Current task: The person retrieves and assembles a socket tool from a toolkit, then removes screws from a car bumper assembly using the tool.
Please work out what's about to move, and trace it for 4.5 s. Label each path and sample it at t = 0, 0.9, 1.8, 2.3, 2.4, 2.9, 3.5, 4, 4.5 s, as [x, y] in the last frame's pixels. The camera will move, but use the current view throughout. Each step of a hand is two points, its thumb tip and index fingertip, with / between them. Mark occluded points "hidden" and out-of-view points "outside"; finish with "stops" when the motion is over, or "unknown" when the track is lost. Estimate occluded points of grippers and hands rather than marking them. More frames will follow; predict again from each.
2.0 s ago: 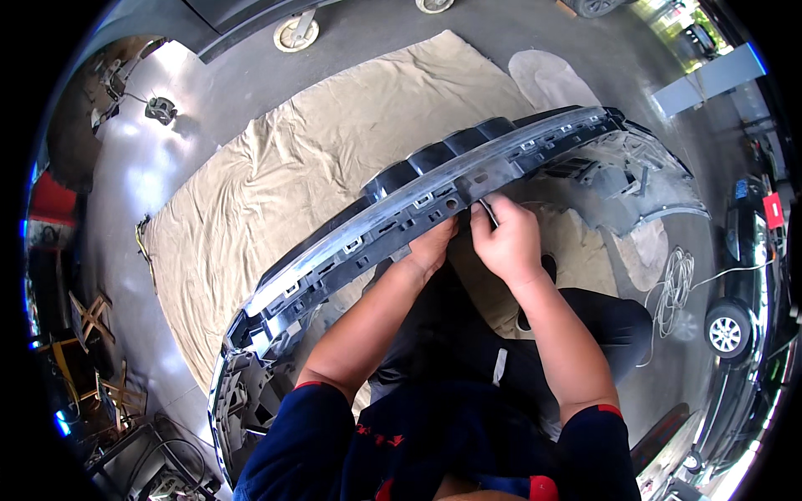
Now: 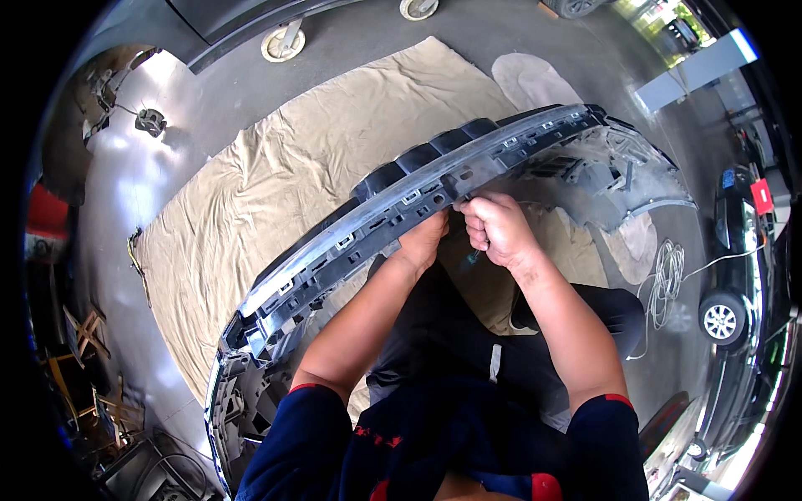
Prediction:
metal socket driver with teal handle: [474, 233] [472, 207] [475, 208] [476, 206] [469, 203] [470, 204] [475, 233] stops

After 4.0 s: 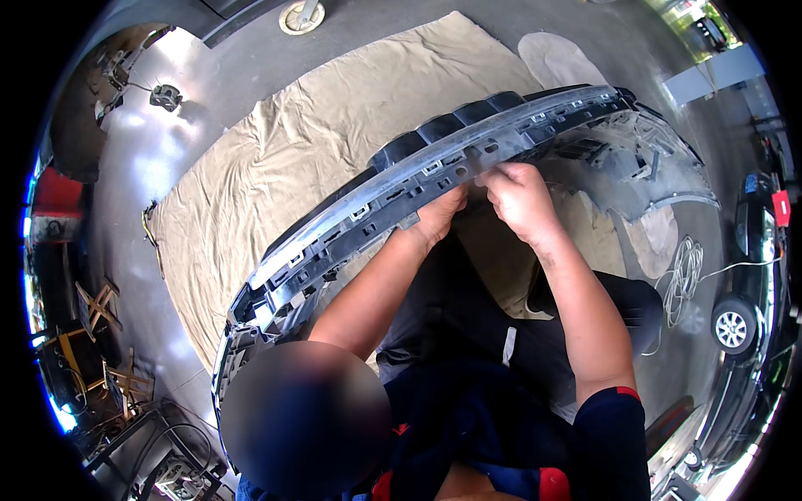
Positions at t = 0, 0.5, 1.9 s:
metal socket driver with teal handle: [498, 211] [499, 211] [581, 253]
left hand: [472, 169]/[466, 175] [471, 172]/[463, 176] [515, 207]/[529, 209]
right hand: [484, 172]/[479, 185] [488, 171]/[481, 185] [585, 273]/[573, 256]

